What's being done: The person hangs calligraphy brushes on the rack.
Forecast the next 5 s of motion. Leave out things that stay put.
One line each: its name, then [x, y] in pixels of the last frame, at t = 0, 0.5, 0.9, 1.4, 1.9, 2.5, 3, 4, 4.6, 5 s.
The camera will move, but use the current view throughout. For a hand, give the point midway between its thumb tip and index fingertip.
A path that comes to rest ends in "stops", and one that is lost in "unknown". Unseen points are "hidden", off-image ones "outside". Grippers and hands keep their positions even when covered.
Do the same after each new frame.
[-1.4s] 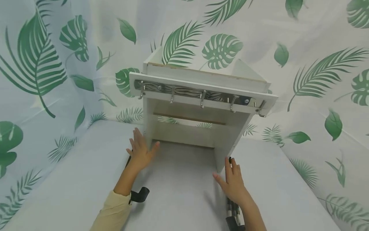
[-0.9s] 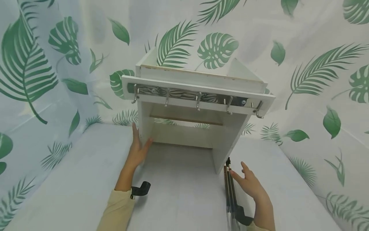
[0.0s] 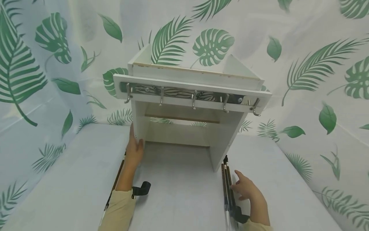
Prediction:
brown calligraphy brush with black ends: [230, 185] [230, 185] [231, 185] [231, 185] [232, 185] [234, 184] [239, 174] [250, 164] [253, 166] [253, 170]
right hand: [239, 178] [236, 179] [237, 179] [237, 180] [238, 182] [240, 185] [246, 170] [258, 156] [260, 158] [260, 162]

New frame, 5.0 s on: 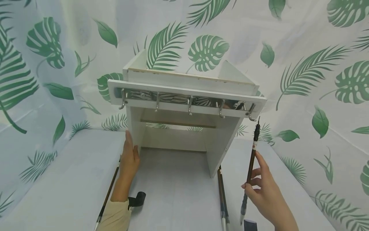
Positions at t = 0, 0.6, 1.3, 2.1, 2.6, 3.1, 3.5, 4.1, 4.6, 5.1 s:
brown calligraphy brush with black ends: [250, 175] [248, 177] [246, 176] [239, 174] [234, 169] [234, 163] [232, 151] stops
right hand: [257, 166] [254, 168] [253, 170] [246, 166] [242, 162] [240, 160] [241, 163] [236, 177] [231, 183] [230, 185]

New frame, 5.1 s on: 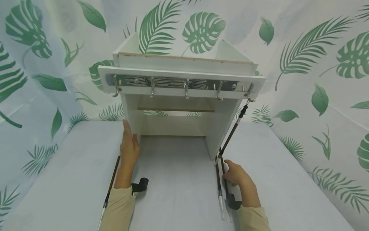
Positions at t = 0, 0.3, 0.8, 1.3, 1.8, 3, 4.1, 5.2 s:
black calligraphy brush with white label: [225, 182] [225, 182] [226, 182] [228, 183] [231, 178] [243, 146] [254, 134] [230, 136]
right hand: [230, 168] [229, 170] [229, 171] [230, 171] [233, 168] [248, 144] [256, 138] [237, 144]

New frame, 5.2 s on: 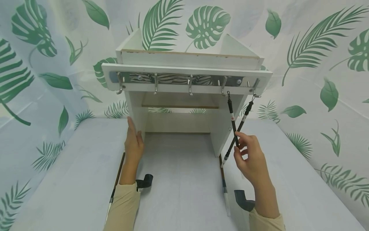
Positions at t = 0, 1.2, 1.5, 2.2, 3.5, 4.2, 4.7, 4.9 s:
black calligraphy brush with white label: [235, 133] [231, 135] [231, 135] [235, 135] [230, 132] [224, 137] stops
right hand: [242, 141] [237, 141] [238, 141] [241, 137] [235, 137] [229, 140] stops

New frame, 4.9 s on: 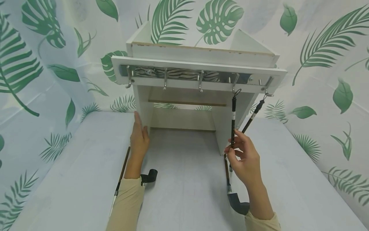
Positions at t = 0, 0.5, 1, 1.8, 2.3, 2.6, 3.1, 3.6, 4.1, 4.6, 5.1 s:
black calligraphy brush with white label: [233, 136] [233, 136] [234, 136] [235, 134] [238, 135] [242, 135] [246, 134] [249, 135] stops
right hand: [238, 140] [238, 139] [238, 139] [239, 139] [242, 138] [247, 137] [253, 136] [257, 136] stops

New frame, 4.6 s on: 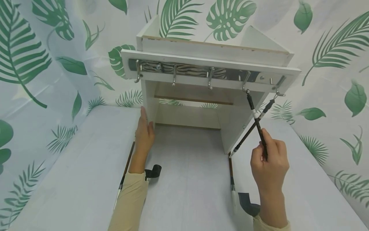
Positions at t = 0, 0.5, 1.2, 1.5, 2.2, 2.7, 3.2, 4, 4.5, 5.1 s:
black calligraphy brush with white label: [261, 133] [259, 134] [249, 133] [245, 133] [237, 129] [238, 128] [231, 123] stops
right hand: [269, 137] [267, 137] [254, 135] [248, 135] [237, 137] [239, 137] [245, 140] [242, 159] [242, 164] [238, 167]

